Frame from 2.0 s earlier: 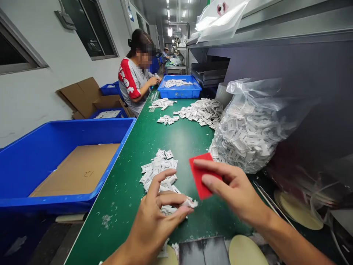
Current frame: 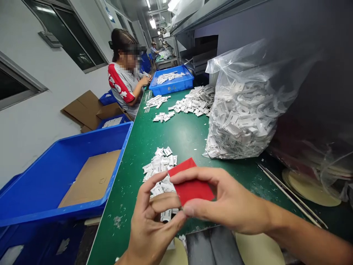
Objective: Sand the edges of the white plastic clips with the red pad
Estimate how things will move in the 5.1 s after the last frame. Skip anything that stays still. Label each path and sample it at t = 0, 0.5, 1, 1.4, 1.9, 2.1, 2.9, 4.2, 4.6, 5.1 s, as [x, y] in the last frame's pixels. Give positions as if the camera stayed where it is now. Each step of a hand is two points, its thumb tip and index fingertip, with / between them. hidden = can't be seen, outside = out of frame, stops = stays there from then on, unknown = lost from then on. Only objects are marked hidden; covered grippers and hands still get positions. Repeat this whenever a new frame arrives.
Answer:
red sanding pad: [191, 184] [198, 166] [197, 166] [177, 238] [182, 254] [186, 247] [189, 211] hidden [180, 209] [199, 159]
white plastic clip: [183, 202] [184, 202] [180, 197] [175, 182] [176, 185] [177, 186] hidden [164, 193] [166, 206] [170, 200]
left hand: [185, 204]/[164, 173] [183, 204]/[171, 181] [177, 200]/[158, 177] [171, 188]/[168, 186] [173, 189]/[156, 170] [174, 190]/[153, 168] [174, 193]/[152, 171] [162, 186]/[165, 171] [167, 190]/[173, 179] [168, 203]/[157, 201]
right hand: [187, 186]/[179, 164] [192, 176]/[184, 156] [191, 177]/[182, 160] outside/[158, 230] outside/[159, 248] outside/[159, 244] [187, 194]/[175, 176] unknown

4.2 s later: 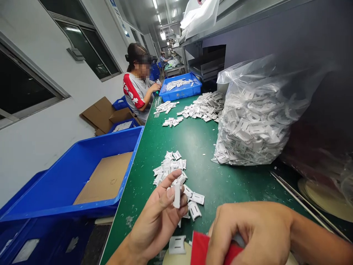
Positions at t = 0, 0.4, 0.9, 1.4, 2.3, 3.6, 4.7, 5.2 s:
red sanding pad: hidden [195, 211] [211, 164] outside [199, 180] [203, 175] [211, 162] [213, 167]
white plastic clip: [176, 195] [179, 208] [183, 203] [186, 192] [180, 186] hidden hidden hidden
left hand: [176, 188]/[177, 175] [180, 193]/[185, 183] [180, 205]/[172, 202] [188, 200]/[176, 189] [176, 185]/[177, 177] [219, 39]/[216, 48] [173, 154]/[172, 151] [175, 150]/[174, 147]

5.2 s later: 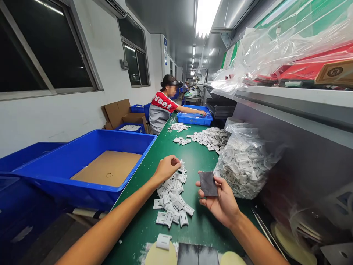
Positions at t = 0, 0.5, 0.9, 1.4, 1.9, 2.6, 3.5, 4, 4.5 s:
red sanding pad: [208, 184] [203, 179] [211, 181] [207, 174] [196, 211] [213, 173] [201, 180] [211, 174] [207, 181]
white plastic clip: hidden hidden [180, 164] [187, 186] [184, 193] [180, 185] [186, 195] [186, 206] [182, 192]
white plastic clip: hidden [185, 161] [180, 160] [175, 159] stops
left hand: [180, 163]/[179, 160] [184, 159]/[183, 158] [179, 159]/[180, 161] [184, 194]/[180, 178] [184, 187]/[186, 184] [180, 189]/[181, 178] [186, 193]/[186, 192] [184, 200]/[183, 200] [180, 194]/[182, 189]
right hand: [211, 175]/[200, 172] [204, 178]/[202, 169] [214, 174]/[204, 171] [204, 190]/[198, 173] [197, 214]/[192, 194] [212, 183]/[211, 164] [205, 192]/[197, 177] [208, 184]/[201, 172] [204, 194]/[204, 172]

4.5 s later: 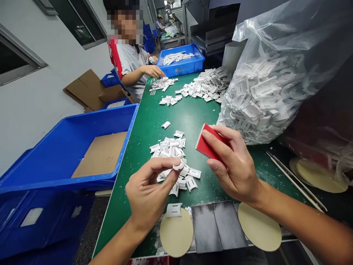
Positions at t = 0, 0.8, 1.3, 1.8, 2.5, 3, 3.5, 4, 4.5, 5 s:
red sanding pad: [212, 144] [207, 141] [198, 162] [198, 158] [219, 139] [204, 139] [209, 149] [209, 135] [208, 136] [214, 133]
white plastic clip: [179, 166] [177, 162] [177, 170] [176, 164] [183, 165] outside hidden hidden hidden hidden
white plastic clip: [166, 124] [166, 124] [166, 124] [166, 124] [166, 124] [165, 125] [165, 126] [192, 151] [188, 154] [184, 153]
left hand: [178, 168]/[176, 163] [170, 179]/[174, 179] [172, 180]/[169, 188] [174, 175]/[164, 183] [180, 172]/[162, 175] outside [171, 117]/[169, 112] [191, 159]/[181, 143] [192, 159]/[181, 152] [189, 160]/[176, 144]
right hand: [210, 162]/[204, 133] [208, 154]/[198, 135] [203, 160]/[185, 154] [203, 164]/[184, 158] [213, 159]/[198, 143] [207, 151]/[198, 130] [204, 142]/[203, 144] [207, 148]/[195, 139] [209, 141]/[201, 135] [211, 137]/[204, 130]

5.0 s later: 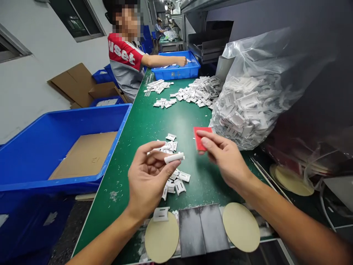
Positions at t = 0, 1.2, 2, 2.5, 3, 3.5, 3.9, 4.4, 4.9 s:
red sanding pad: [204, 139] [199, 146] [205, 168] [204, 155] [205, 142] [203, 147] [211, 133] [199, 159] [205, 144]
white plastic clip: [174, 158] [184, 166] [179, 164] [177, 165] [177, 159] [176, 157] [180, 165] [178, 167] [177, 159]
left hand: [178, 164]/[166, 149] [177, 179]/[186, 173] [178, 171]/[168, 162] [176, 157]/[179, 151] [176, 159]/[176, 147] [173, 156]/[174, 151] [178, 161]/[181, 160] [179, 160]/[180, 166] [174, 159]/[172, 150]
right hand: [201, 143]/[194, 136] [197, 148]/[192, 144] [204, 190]/[182, 190] [204, 164]/[197, 164] [202, 148]/[192, 138] [198, 158]/[193, 140] [202, 147]/[198, 134] [194, 170]/[190, 149] [202, 147]/[195, 139]

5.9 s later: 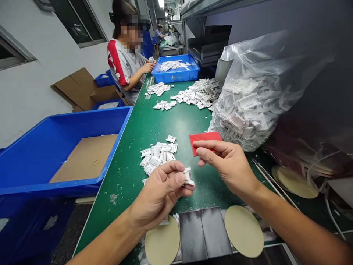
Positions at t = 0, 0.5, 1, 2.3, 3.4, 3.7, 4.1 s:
red sanding pad: [206, 144] [201, 146] hidden [202, 149] [206, 153] [205, 152] [201, 150]
white plastic clip: [188, 177] [186, 172] [186, 171] [187, 178] [182, 175] [183, 171] [173, 118]
left hand: [186, 175]/[183, 169] [185, 179]/[181, 172] [185, 172]/[181, 167] [185, 176]/[186, 171] [182, 180]/[181, 171] [185, 178]/[176, 163] [176, 119]/[169, 114]
right hand: [197, 148]/[195, 143] [207, 148]/[194, 141] unknown

